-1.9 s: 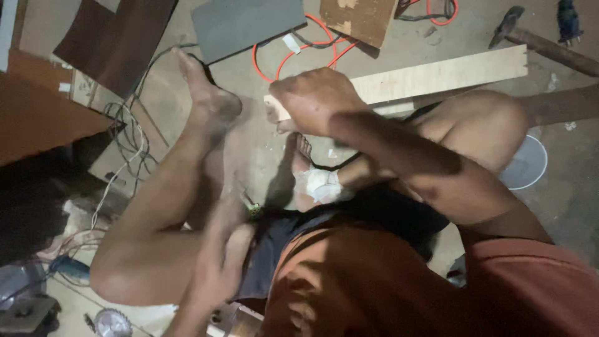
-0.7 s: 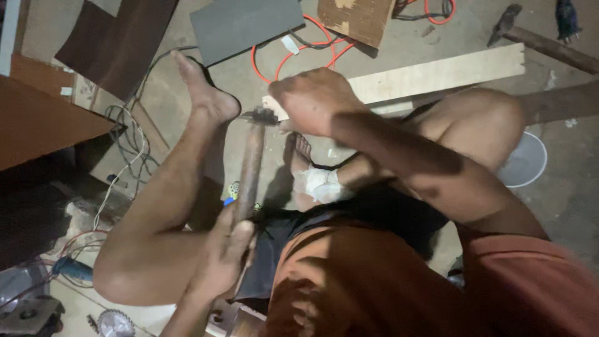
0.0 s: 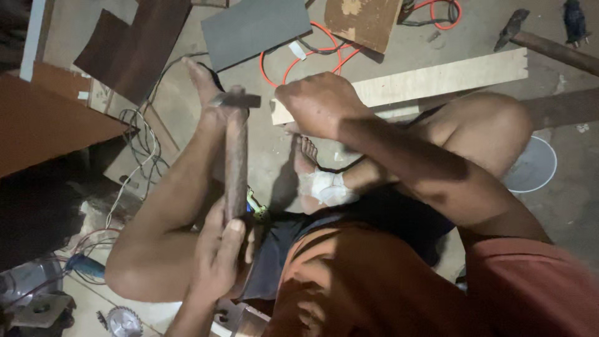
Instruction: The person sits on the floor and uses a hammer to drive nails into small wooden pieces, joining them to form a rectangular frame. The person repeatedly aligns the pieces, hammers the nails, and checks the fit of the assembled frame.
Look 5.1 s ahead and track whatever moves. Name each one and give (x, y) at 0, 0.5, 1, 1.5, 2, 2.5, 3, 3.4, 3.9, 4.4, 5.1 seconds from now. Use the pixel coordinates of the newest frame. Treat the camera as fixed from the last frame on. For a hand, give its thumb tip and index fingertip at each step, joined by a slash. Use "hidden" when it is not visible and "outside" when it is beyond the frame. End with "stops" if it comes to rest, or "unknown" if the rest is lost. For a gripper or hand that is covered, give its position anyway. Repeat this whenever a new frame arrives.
wooden-handled hammer: (236, 168) (204, 159) (220, 146) (259, 74) (271, 75) (277, 140) (271, 154) (261, 154) (289, 156) (268, 150) (182, 172)
rectangular wooden frame: (402, 92) (403, 90) (339, 111) (337, 106) (353, 103) (362, 101) (355, 103) (352, 102) (355, 102) (370, 100) (393, 92)
left hand: (232, 224)/(237, 197) (214, 224)/(208, 187) (240, 205)/(235, 186) (288, 131)/(261, 98) (295, 142)/(271, 109) (294, 184)/(298, 174) (280, 197)/(289, 178) (274, 190)/(295, 195) (289, 192)/(299, 182) (274, 200)/(278, 193) (211, 241)/(179, 187)
right hand: (290, 129)/(290, 104) (292, 134)/(285, 96) (296, 122)/(286, 86) (299, 117)/(289, 81) (293, 117)/(296, 85) (296, 121)/(303, 87) (298, 120)/(302, 81) (296, 120)/(295, 82) (297, 116)/(292, 79) (293, 123)/(297, 89) (291, 128)/(299, 94)

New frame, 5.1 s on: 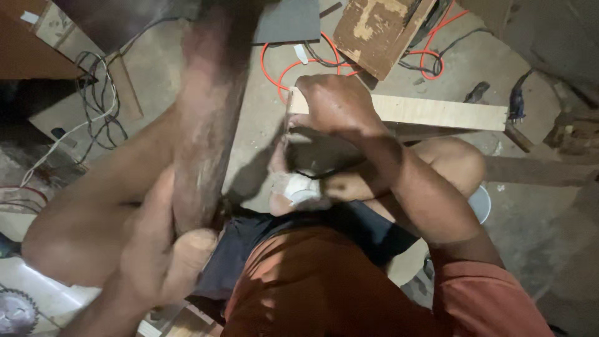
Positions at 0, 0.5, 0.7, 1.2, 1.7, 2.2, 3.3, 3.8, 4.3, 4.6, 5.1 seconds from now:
wooden-handled hammer: (208, 131) (236, 139) (203, 124) (61, 177) (242, 138) (232, 137) (108, 133) (244, 137) (252, 152) (258, 148) (258, 148)
rectangular wooden frame: (395, 117) (396, 116) (395, 117) (397, 115) (396, 115) (397, 117) (396, 116) (397, 114) (370, 119) (379, 120) (376, 116)
left hand: (221, 211)/(198, 146) (235, 188)/(229, 151) (200, 218)/(188, 171) (204, 209)/(190, 161) (227, 195)/(217, 159) (211, 198)/(201, 162) (194, 197)/(182, 150) (212, 179)/(208, 150) (255, 160)/(253, 158) (279, 137)/(266, 110) (303, 115)/(297, 89)
right hand: (293, 123)/(309, 94) (294, 123)/(304, 94) (296, 122)/(308, 95) (293, 123)/(306, 90) (295, 121)/(305, 92) (295, 120)/(304, 91) (296, 123)/(300, 38) (294, 121)/(302, 37) (292, 116)/(284, 91) (288, 123)/(274, 83) (485, 116)/(493, 93)

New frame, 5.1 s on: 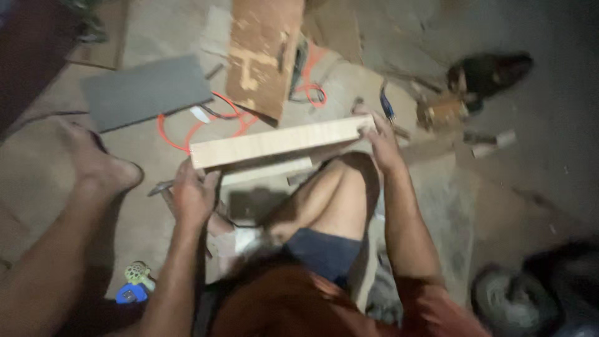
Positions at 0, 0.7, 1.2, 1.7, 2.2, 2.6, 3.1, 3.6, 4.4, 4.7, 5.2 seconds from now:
rectangular wooden frame: (283, 152) (242, 129) (308, 154) (298, 161) (253, 143) (238, 146) (222, 153) (212, 160) (215, 157) (214, 158) (209, 163)
left hand: (216, 172)/(201, 150) (148, 31)/outside (176, 149)/(155, 124) (222, 184)/(197, 149) (191, 171)/(176, 150) (200, 166)/(180, 141) (203, 164)/(178, 134) (197, 168)/(173, 138) (198, 170)/(174, 138) (195, 173)/(168, 139) (173, 200)/(161, 204)
right hand: (365, 127)/(364, 107) (336, 216)/(335, 174) (406, 208)/(407, 181) (216, 212)/(228, 166) (204, 175)/(181, 120) (186, 163)/(163, 131) (185, 163)/(168, 133) (178, 169)/(165, 138) (181, 166)/(172, 136) (182, 167)/(167, 140) (180, 167)/(166, 136)

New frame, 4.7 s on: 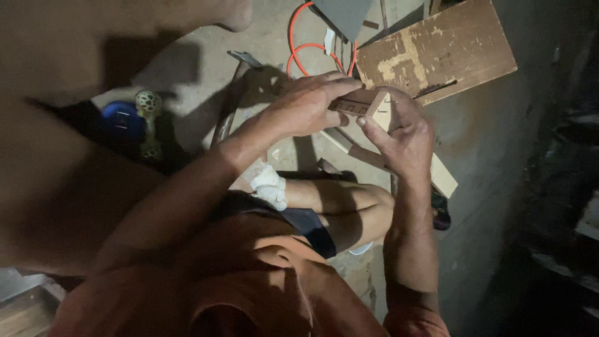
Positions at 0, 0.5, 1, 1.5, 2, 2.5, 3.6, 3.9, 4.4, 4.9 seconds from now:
wooden-handled hammer: (229, 101) (232, 104) (227, 102) (246, 103) (304, 126) (155, 11) (340, 152) (348, 161) (252, 104) (234, 114)
rectangular wooden frame: (386, 142) (389, 147) (398, 151) (396, 150) (424, 167) stops
left hand: (343, 124)/(359, 80) (247, 90)/(235, 81) (236, 100)/(236, 74) (266, 116)/(265, 120) (285, 209)/(282, 150) (284, 234)/(294, 172) (394, 192)/(371, 153) (390, 193)/(370, 146) (234, 206)/(235, 153) (233, 129)/(237, 106)
right hand: (361, 121)/(378, 92) (365, 122)/(389, 93) (362, 121)/(388, 93) (359, 117)/(386, 90) (358, 123)/(392, 86) (360, 123)/(385, 93) (356, 121)/(383, 90) (362, 122)/(387, 95) (356, 123)/(387, 91) (365, 126)/(393, 95)

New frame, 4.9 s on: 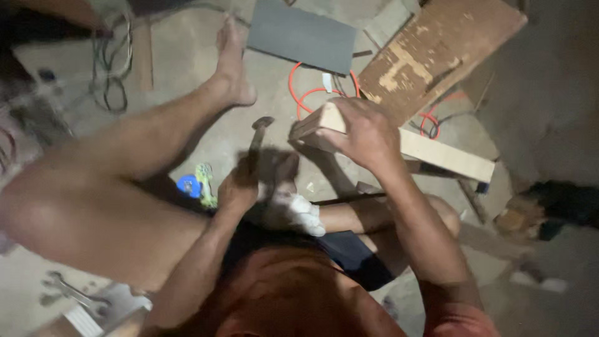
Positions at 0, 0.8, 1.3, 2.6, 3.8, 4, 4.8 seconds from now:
wooden-handled hammer: (252, 164) (243, 158) (243, 158) (256, 157) (249, 115) (282, 149) (282, 150)
rectangular wooden frame: (393, 152) (375, 139) (374, 139) (387, 143) (412, 151) stops
left hand: (251, 175)/(251, 157) (317, 134)/(313, 108) (313, 139)/(314, 108) (255, 166)/(251, 161) (268, 198)/(277, 174) (256, 193)/(263, 183) (266, 175)/(270, 152)
right hand: (320, 133)/(333, 100) (339, 134)/(343, 55) (338, 132)/(347, 58) (330, 130)/(329, 61) (319, 131)/(325, 61) stops

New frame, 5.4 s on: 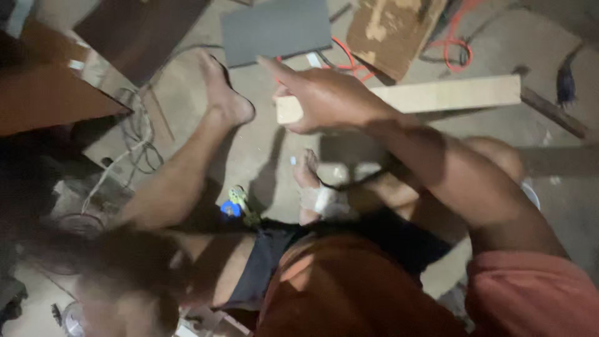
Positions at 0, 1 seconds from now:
wooden-handled hammer: (56, 239) (242, 161)
left hand: (236, 132)/(256, 115) (226, 209)/(221, 189)

